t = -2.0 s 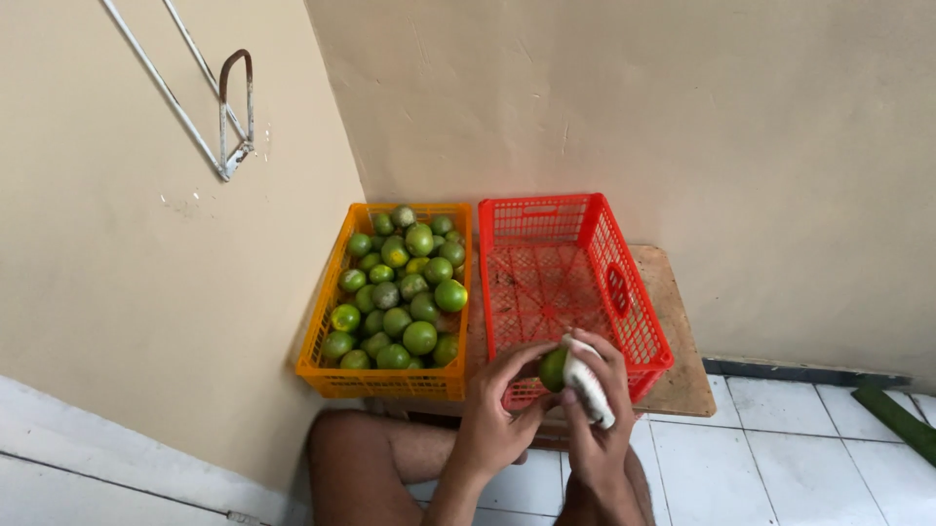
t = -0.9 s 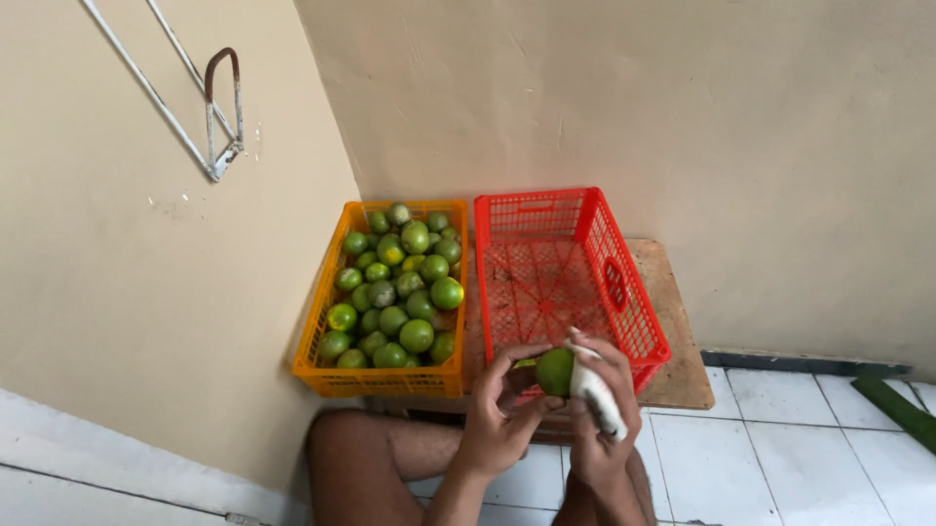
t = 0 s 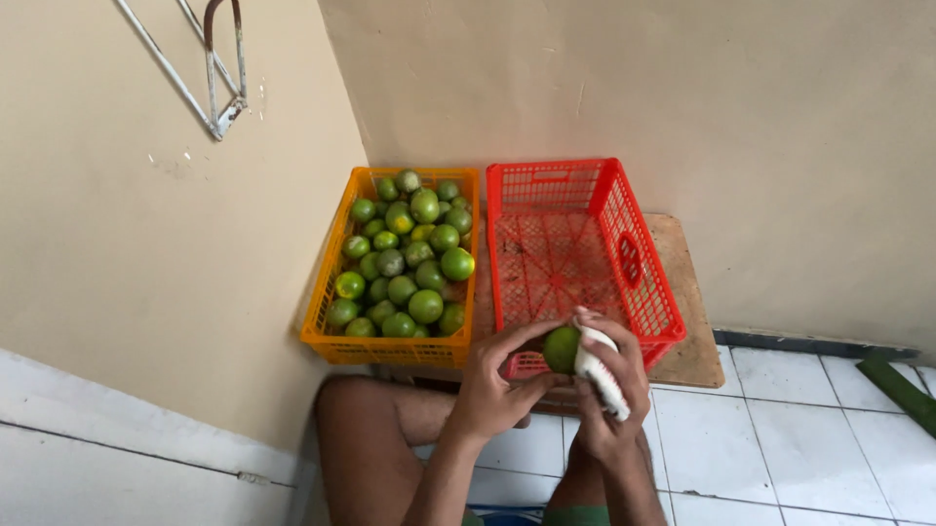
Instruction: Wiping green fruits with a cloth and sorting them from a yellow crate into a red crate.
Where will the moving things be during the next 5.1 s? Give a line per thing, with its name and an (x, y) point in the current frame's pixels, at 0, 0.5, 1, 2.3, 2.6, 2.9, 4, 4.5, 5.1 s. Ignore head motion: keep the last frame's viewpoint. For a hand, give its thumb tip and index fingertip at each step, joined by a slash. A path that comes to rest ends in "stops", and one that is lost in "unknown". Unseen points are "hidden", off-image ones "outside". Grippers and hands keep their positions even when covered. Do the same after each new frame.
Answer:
white printed cloth: (601, 374) (605, 362) (618, 350) (601, 374) (594, 378) (608, 365) (602, 350) (616, 366) (621, 346)
left hand: (559, 383)/(561, 324) (567, 375)/(555, 326) (576, 376)/(571, 317) (549, 383)/(561, 332) (563, 378)/(555, 329) (573, 383)/(560, 316) (561, 374)/(568, 318) (576, 380)/(569, 327) (575, 369)/(558, 319)
right hand: (574, 377)/(579, 343) (581, 366)/(582, 323) (599, 354)/(598, 312) (572, 373)/(577, 345) (569, 377)/(573, 346) (585, 367)/(583, 330) (581, 358)/(585, 316) (593, 369)/(602, 330) (602, 350)/(598, 310)

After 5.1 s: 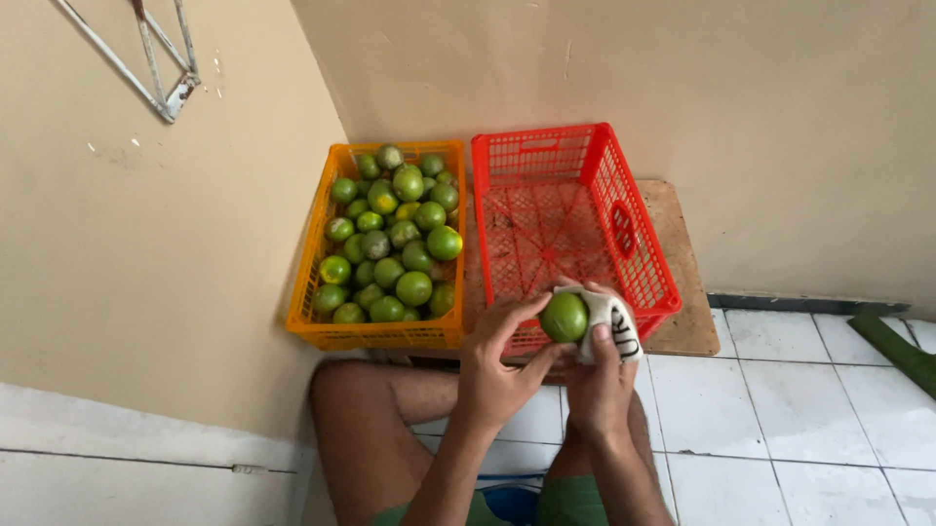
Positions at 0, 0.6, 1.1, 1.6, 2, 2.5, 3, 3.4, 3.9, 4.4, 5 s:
white printed cloth: (611, 324) (601, 317) (592, 258) (562, 295) (572, 285) (600, 257) (601, 253) (600, 255) (604, 259) stops
green citrus fruit: (563, 316) (550, 294) (555, 256) hidden hidden hidden hidden (547, 312) stops
green citrus fruit with yellow patch: (445, 243) (445, 243) (445, 243) (445, 243) (445, 243) (445, 243) (441, 238) (456, 235) (563, 260) (552, 257) (547, 245)
left hand: (565, 350)/(546, 300) (559, 319)/(543, 271) (548, 268)/(543, 245) (541, 269)/(545, 242) (546, 271)/(550, 252) (538, 268)/(535, 253) (452, 250)/(463, 219) (463, 257)/(457, 210) (565, 286)/(562, 250) (560, 288)/(550, 247) (563, 275)/(543, 233)
right hand: (592, 329)/(588, 288) (566, 320)/(579, 270) (568, 276)/(567, 244) (562, 318)/(558, 302) (573, 309)/(557, 283) (584, 262)/(596, 252) (586, 258)/(600, 249) (584, 260)/(598, 247) (593, 270)/(592, 251) (586, 272)/(591, 255) (587, 276)/(590, 255)

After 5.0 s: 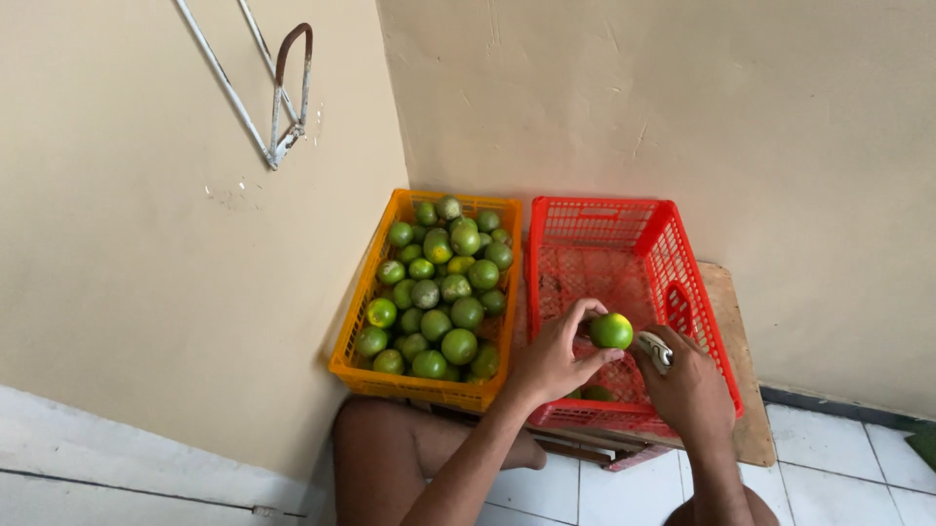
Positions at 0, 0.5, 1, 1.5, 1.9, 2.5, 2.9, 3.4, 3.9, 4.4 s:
white printed cloth: (654, 349) (638, 324) (658, 357) (622, 403) (635, 408) (664, 406) (627, 408) (646, 383) (623, 383) (619, 416)
green citrus fruit with yellow patch: (611, 332) (606, 327) (621, 350) (598, 384) (602, 398) (618, 411) (599, 380) (601, 380) (587, 371) (595, 384)
left hand: (618, 358)/(601, 312) (613, 349)/(612, 310) (613, 381)/(620, 315) (597, 414)/(606, 350) (595, 425)/(599, 364) (606, 443)/(614, 377) (590, 412)/(599, 353) (614, 410)/(588, 356) (581, 390)/(588, 368) (591, 419)/(601, 383)
right hand: (640, 359)/(643, 338) (622, 327)/(632, 286) (632, 365)/(658, 321) (580, 402)/(593, 373) (608, 401)/(616, 371) (648, 404)/(633, 361) (586, 406)/(611, 381) (639, 377)/(634, 342) (582, 388)/(617, 341) (580, 418)/(592, 392)

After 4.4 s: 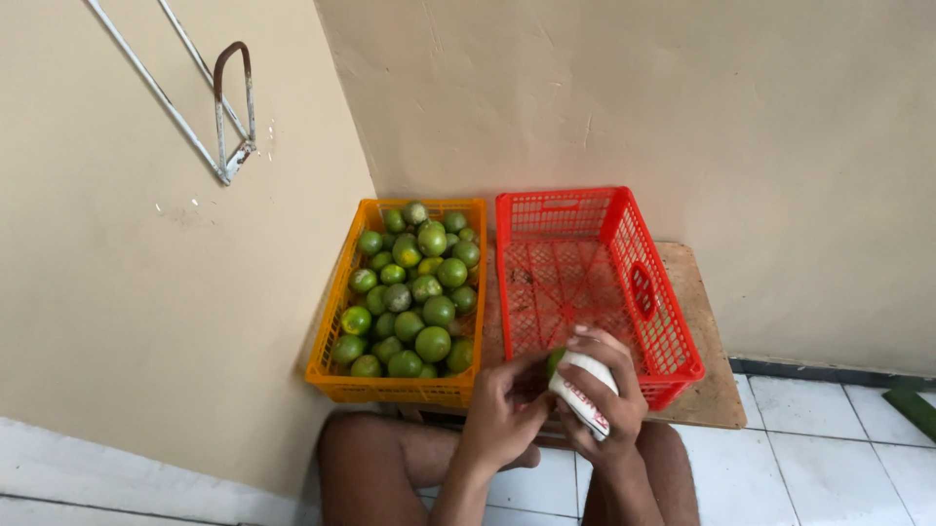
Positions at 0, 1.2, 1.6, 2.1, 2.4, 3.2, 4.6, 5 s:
white printed cloth: (584, 390) (607, 378) (619, 364) (594, 366) (597, 373) (604, 363) stops
left hand: (562, 398)/(568, 362) (576, 413)/(558, 357) (569, 397)/(558, 343) (565, 393)/(559, 332) (568, 391)/(551, 339) (574, 395)/(553, 355) (572, 387)/(560, 335) (569, 390)/(548, 338)
right hand: (548, 396)/(557, 370) (581, 374)/(575, 344) (598, 360)/(590, 329) (564, 371)/(576, 330) (562, 370)/(579, 334) (581, 362)/(582, 329) (583, 367)/(588, 326) (579, 371)/(584, 327)

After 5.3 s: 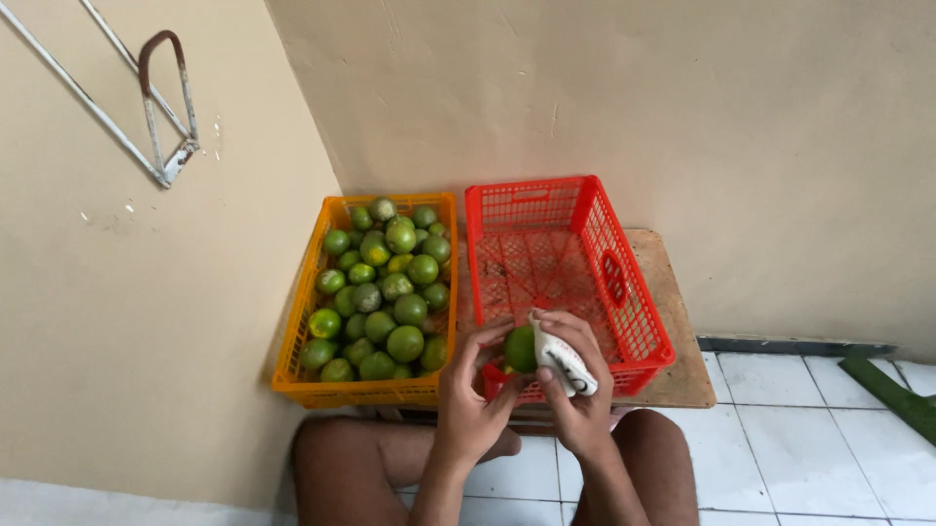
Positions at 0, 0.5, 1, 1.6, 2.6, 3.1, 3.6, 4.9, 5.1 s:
white printed cloth: (563, 361) (580, 346) (575, 357) (573, 345) (563, 354) (575, 354) (565, 352) (562, 370) (586, 358)
green citrus fruit with yellow patch: (522, 348) (530, 349) (530, 351) (531, 344) (526, 340) (529, 344) (525, 343) (531, 351) (541, 365)
left hand: (533, 380)/(513, 327) (537, 378)/(520, 322) (539, 382)/(523, 329) (537, 377)/(521, 316) (530, 371)/(521, 314) (541, 375)/(528, 320) (527, 374)/(525, 315) (538, 387)/(518, 325) (548, 395)/(533, 336)
right hand: (535, 372)/(538, 329) (555, 351)/(560, 311) (549, 363)/(557, 323) (547, 348)/(553, 309) (534, 354)/(541, 318) (550, 359)/(558, 321) (538, 358)/(548, 314) (536, 375)/(543, 344) (556, 371)/(556, 333)

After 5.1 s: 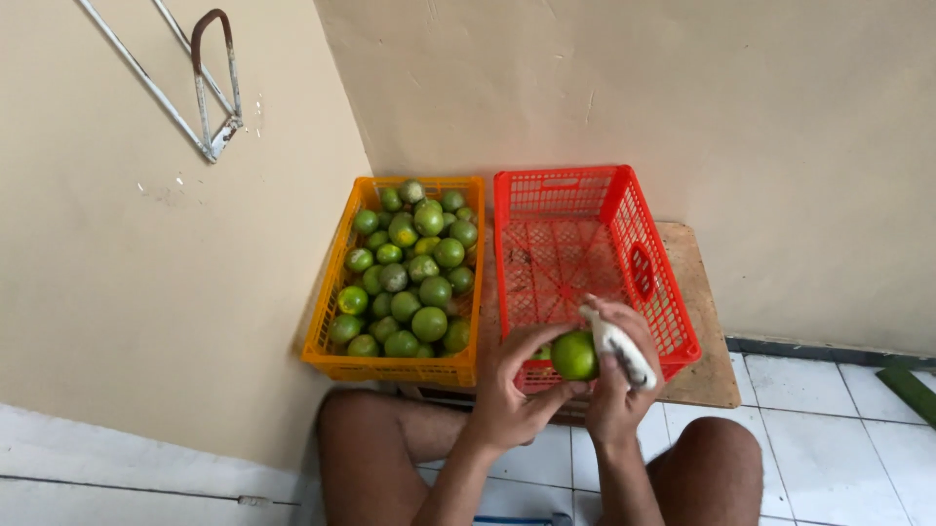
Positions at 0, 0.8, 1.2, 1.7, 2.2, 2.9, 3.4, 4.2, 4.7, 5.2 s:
white printed cloth: (622, 351) (629, 368) (596, 398) (633, 355) (619, 386) (575, 385) (592, 368) (587, 359) (638, 350) (610, 350)
green citrus fruit with yellow patch: (575, 355) (579, 360) (574, 361) (561, 353) (570, 349) (571, 338) (568, 336) (566, 332) (573, 332) (575, 343)
left hand: (581, 386)/(568, 326) (581, 397)/(568, 331) (579, 412)/(584, 349) (575, 393)/(555, 329) (583, 378)/(566, 318) (575, 368)/(570, 315) (575, 360)/(560, 317) (574, 359)/(561, 311) (578, 367)/(559, 309) (581, 364)/(590, 317)
right hand: (590, 362)/(591, 324) (607, 369)/(610, 336) (563, 399)/(565, 380) (608, 352)/(634, 328) (591, 391)/(602, 373) (548, 378)/(546, 383) (556, 368)/(560, 362) (560, 363)/(561, 348) (632, 360)/(644, 323) (595, 356)/(602, 321)

